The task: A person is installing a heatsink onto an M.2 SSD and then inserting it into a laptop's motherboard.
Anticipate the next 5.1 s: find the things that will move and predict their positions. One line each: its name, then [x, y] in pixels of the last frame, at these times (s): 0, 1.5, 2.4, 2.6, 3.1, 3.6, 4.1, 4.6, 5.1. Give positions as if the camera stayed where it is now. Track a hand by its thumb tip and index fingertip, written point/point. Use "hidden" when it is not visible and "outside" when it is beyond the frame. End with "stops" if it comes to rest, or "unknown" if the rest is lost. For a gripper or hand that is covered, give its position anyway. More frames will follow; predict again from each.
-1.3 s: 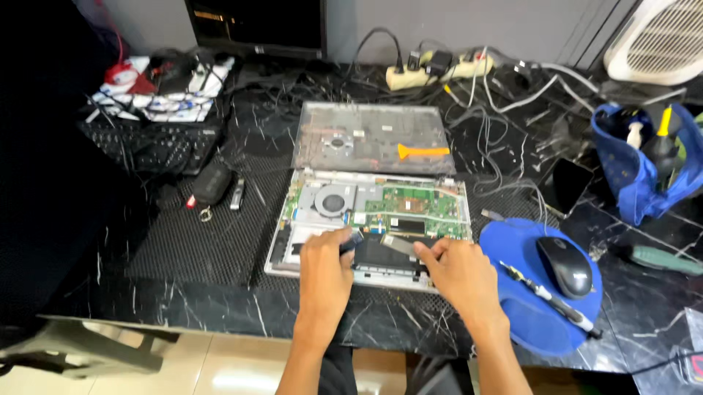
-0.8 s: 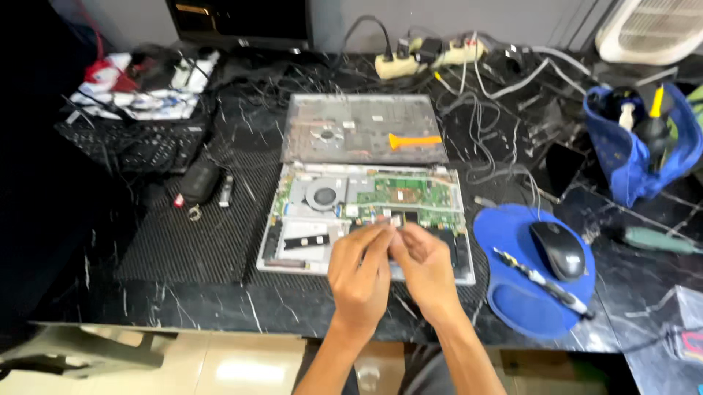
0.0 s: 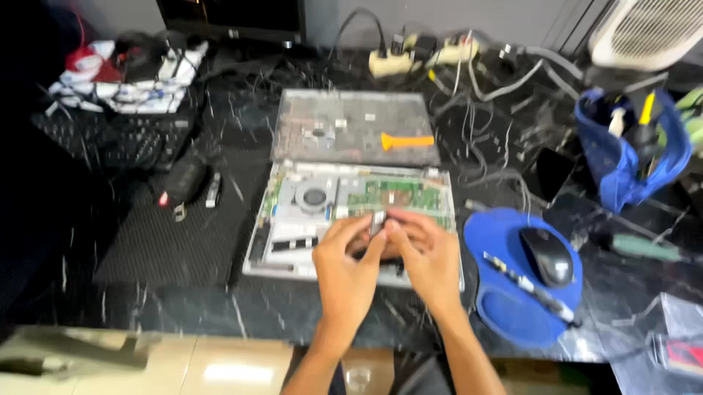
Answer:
gray metallic heatsink strip with white label: [376, 227] [379, 221] [390, 214] [395, 213] [402, 214] [402, 217] [404, 215] [405, 214] [394, 217]
left hand: [385, 237]/[374, 218] [376, 230]/[377, 212] [387, 224]/[391, 207] [392, 225]/[391, 208] [398, 226]/[399, 207] [397, 228]/[398, 209] [400, 228]/[401, 209] [403, 225]/[400, 211] [385, 220]/[377, 221]
right hand: [391, 224]/[385, 212] [387, 219]/[387, 214] [400, 214]/[399, 207] [404, 214]/[405, 205] [410, 212]/[410, 206] [410, 209]/[410, 212] [416, 209]/[410, 215] [413, 228]/[417, 222] [413, 236]/[423, 226]

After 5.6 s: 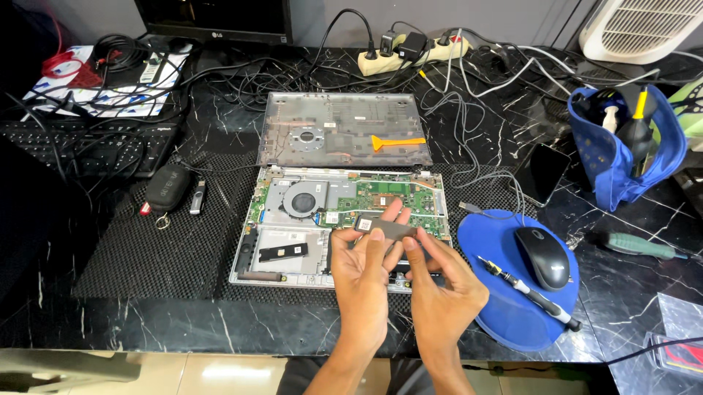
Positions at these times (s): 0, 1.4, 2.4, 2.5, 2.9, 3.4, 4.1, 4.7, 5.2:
gray metallic heatsink strip with white label: [386, 228] [392, 240] [395, 245] [394, 245] [393, 245] [395, 249] [385, 240] [394, 243] [398, 249]
left hand: [375, 235]/[368, 239] [390, 250]/[374, 256] [392, 257]/[381, 256] [391, 257]/[380, 258] [388, 258]/[379, 257] [393, 260]/[379, 265] [384, 254]/[381, 228] [393, 257]/[395, 228] [391, 258]/[398, 235]
right hand: [409, 241]/[420, 228] [420, 228]/[417, 229] [420, 234]/[419, 233] [420, 234]/[419, 233] [421, 235]/[420, 233] [426, 240]/[429, 236] [399, 240]/[397, 237] [408, 241]/[411, 238] [414, 238]/[414, 243]

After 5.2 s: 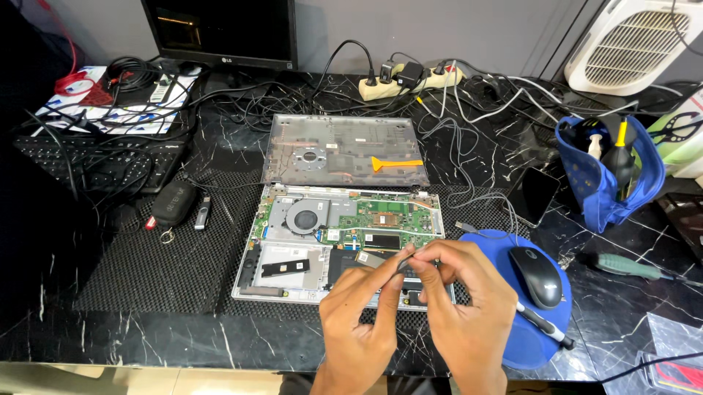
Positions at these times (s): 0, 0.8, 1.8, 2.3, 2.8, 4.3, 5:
gray metallic heatsink strip with white label: [403, 267] [398, 266] [390, 255] [390, 257] [389, 254] [395, 260] [396, 257]
left hand: [396, 275]/[403, 253] [396, 277]/[399, 251] [387, 268]/[385, 243] [388, 269]/[386, 246] [389, 266]/[387, 243] [392, 273]/[399, 248] [396, 270]/[393, 245]
right hand: [418, 256]/[418, 261] [417, 255]/[413, 259] [399, 245]/[401, 245] [409, 246]/[405, 251] [400, 245]/[402, 245] [409, 253]/[408, 257] [406, 253]/[406, 250]

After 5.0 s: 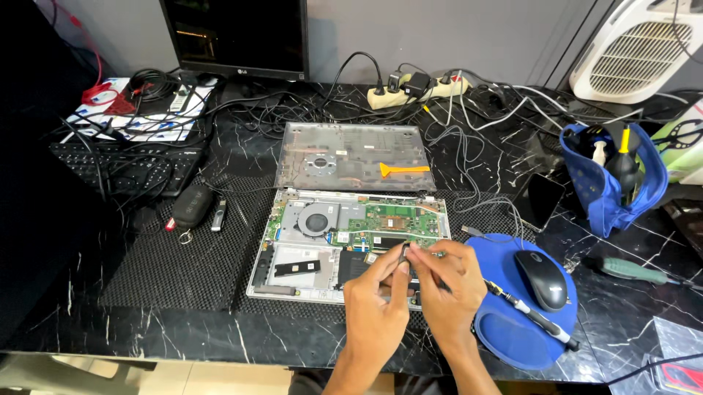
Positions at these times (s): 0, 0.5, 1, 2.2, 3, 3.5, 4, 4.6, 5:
gray metallic heatsink strip with white label: [404, 255] [398, 255] [398, 259] [394, 273] [396, 271] [393, 267] [390, 261] [387, 253] [387, 263]
blue thermal pad strip: hidden hidden [401, 252] [385, 251] [393, 251] [391, 243] [376, 237] [383, 230] [379, 229]
left hand: [404, 266]/[402, 243] [398, 266]/[400, 245] [399, 268]/[398, 249] [382, 253]/[393, 238] [386, 254]/[394, 239] [386, 247]/[391, 229] [372, 237]/[379, 224] [379, 232]/[384, 218] [384, 238]/[383, 220]
right hand: [414, 251]/[414, 248] [405, 251]/[403, 250] [412, 255]/[405, 258] [409, 280]/[411, 288] [398, 282]/[402, 275] [399, 267]/[395, 262] [379, 266]/[382, 281] [386, 255]/[409, 241] [396, 260]/[396, 247]

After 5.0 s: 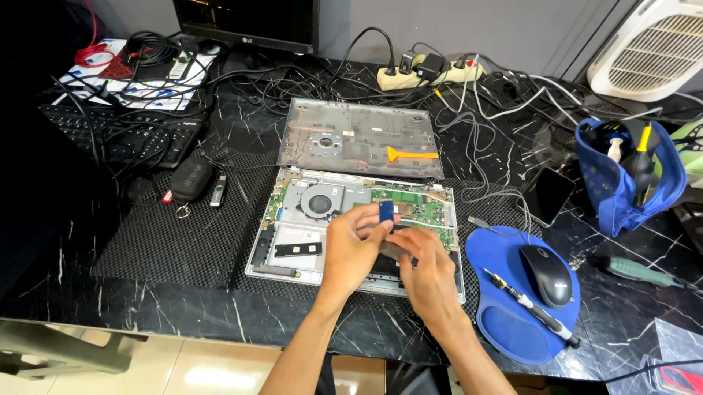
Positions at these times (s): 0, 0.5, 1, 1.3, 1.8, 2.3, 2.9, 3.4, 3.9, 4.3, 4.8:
gray metallic heatsink strip with white label: [392, 249] [396, 256] [395, 258] [390, 281] [412, 234] [389, 234] [385, 233] [328, 239] [257, 262] [384, 239] [424, 235]
blue thermal pad strip: [387, 214] [389, 215] [389, 218] [372, 209] [318, 211] [302, 227] [305, 239] [269, 242] [204, 254] stops
dark M.2 SSD with white label: hidden hidden hidden hidden [382, 251] [382, 251] [382, 251] [382, 251] [382, 251] [382, 251] [401, 259]
left hand: [391, 223]/[391, 205] [392, 218]/[393, 202] [394, 222]/[391, 204] [371, 210]/[375, 196] [320, 224]/[316, 201] [294, 234]/[288, 214] [302, 240]/[310, 235] [256, 241]/[259, 221] [197, 254]/[190, 238] [372, 257]/[371, 245] [397, 265]/[397, 258]
right hand: [402, 247]/[404, 233] [408, 245]/[393, 239] [406, 258]/[397, 253] [410, 304]/[387, 286] [396, 249]/[422, 221] [391, 243]/[398, 231] [388, 242]/[392, 234] [331, 246]/[332, 239] [265, 262]/[262, 252] [387, 242]/[389, 234] [434, 242]/[430, 233]

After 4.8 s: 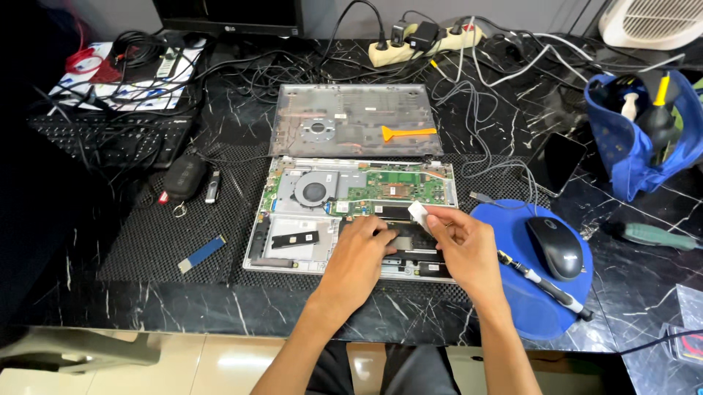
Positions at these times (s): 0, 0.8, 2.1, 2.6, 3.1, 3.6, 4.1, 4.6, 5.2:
gray metallic heatsink strip with white label: [421, 216] [393, 218] [393, 234] [403, 244] [401, 251] [395, 241] [393, 238] [396, 241] [397, 247]
dark M.2 SSD with white label: [399, 242] [393, 207] [396, 215] [392, 232] [394, 253] [391, 244] [388, 240] [391, 242] [392, 248]
left hand: [395, 248]/[395, 241] [377, 202]/[385, 204] [382, 222]/[398, 211] [385, 244]/[405, 221] [389, 254]/[417, 234] [384, 246]/[404, 223] [380, 247]/[406, 219] [386, 252]/[402, 219] [390, 253]/[407, 221]
right hand: [431, 222]/[428, 213] [401, 227]/[410, 212] [409, 233]/[423, 210] [418, 235]/[429, 217] [412, 238]/[417, 231] [405, 226]/[408, 219] [406, 224]/[407, 217] [404, 228]/[407, 219] [407, 232]/[420, 225]

